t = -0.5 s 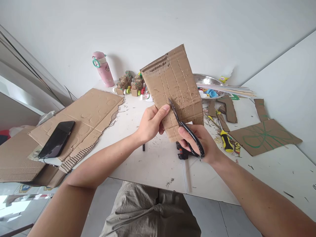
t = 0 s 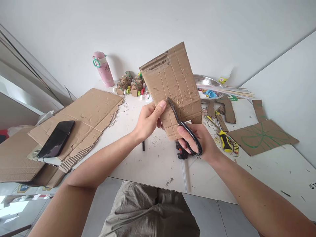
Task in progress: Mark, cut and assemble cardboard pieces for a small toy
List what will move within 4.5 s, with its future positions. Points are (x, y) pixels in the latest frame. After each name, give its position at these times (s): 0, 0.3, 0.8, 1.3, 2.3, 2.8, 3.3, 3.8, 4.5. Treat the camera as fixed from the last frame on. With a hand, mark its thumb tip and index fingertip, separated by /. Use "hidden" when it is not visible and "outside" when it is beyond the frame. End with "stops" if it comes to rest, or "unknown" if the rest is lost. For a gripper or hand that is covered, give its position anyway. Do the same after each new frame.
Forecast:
notched brown cardboard sheet: (171, 84) (175, 86) (174, 84) (177, 89) (159, 82) (161, 86) (171, 92) (171, 89) (170, 90)
black-handled scissors: (182, 125) (185, 127) (185, 126) (187, 127) (191, 122) (181, 123) (181, 126) (180, 125) (179, 126)
left hand: (172, 97)/(161, 117) (177, 102)/(165, 126) (175, 100)/(163, 118) (178, 105)/(166, 125) (147, 83)/(140, 94) (158, 100)/(156, 103) (174, 109)/(165, 113) stops
right hand: (169, 125)/(185, 144) (173, 125)/(187, 146) (170, 128)/(190, 141) (172, 127)/(187, 141) (175, 125)/(195, 132) (174, 121)/(177, 135) (175, 121)/(174, 136) (169, 120)/(180, 138) (163, 123)/(180, 138)

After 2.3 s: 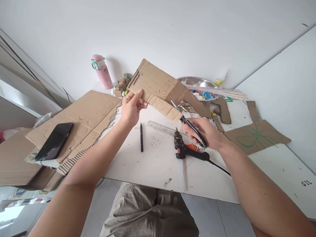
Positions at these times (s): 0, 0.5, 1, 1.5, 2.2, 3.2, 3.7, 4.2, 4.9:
notched brown cardboard sheet: (157, 84) (159, 89) (168, 94) (167, 91) (166, 92) (172, 97) (169, 91) (148, 73) (158, 103)
black-handled scissors: (188, 123) (178, 125) (179, 128) (177, 127) (176, 127) (224, 101) (218, 118) (226, 134) (223, 101)
left hand: (145, 86)/(138, 96) (156, 101)/(154, 104) (171, 110)/(163, 114) (173, 111)/(165, 116) (172, 110)/(164, 115) (156, 102)/(152, 103) (150, 99)/(147, 100) (131, 88)/(129, 89) (151, 106)/(151, 106)
right hand: (173, 127)/(192, 133) (171, 122)/(175, 136) (172, 122)/(172, 137) (166, 121)/(177, 139) (161, 124)/(178, 138) (186, 110)/(202, 116) (181, 116)/(195, 126) (186, 117)/(199, 127) (190, 106)/(206, 113)

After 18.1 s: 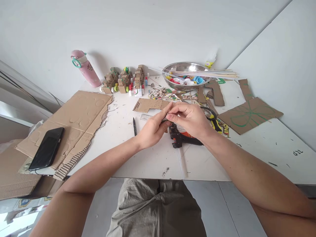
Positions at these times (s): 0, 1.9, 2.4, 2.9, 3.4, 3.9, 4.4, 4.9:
small cardboard strip with green and white back: (167, 120) (150, 102) (149, 104) (155, 117) (157, 118) (163, 120) stops
black hot glue gun: (181, 138) (184, 140) (200, 136) (220, 131) (246, 125) stops
left hand: (169, 122)/(175, 103) (149, 100)/(146, 90) (152, 101)/(150, 101) (157, 97)/(160, 110) (158, 103)/(160, 113) (159, 122)/(160, 115) (157, 122)/(159, 116) (157, 124)/(158, 116)
right hand: (161, 115)/(166, 121) (199, 141)/(192, 142) unknown

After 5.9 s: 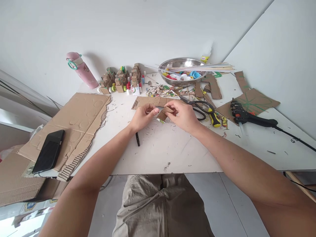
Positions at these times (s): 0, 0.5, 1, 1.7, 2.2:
left hand: (161, 112)/(156, 113) (162, 112)/(157, 114) (169, 114)/(161, 117) (170, 113)/(166, 119) (168, 115)/(161, 112)
right hand: (165, 114)/(161, 110) (158, 112)/(159, 112) (159, 113)/(163, 115) (159, 118)/(163, 118) (164, 116)/(165, 117)

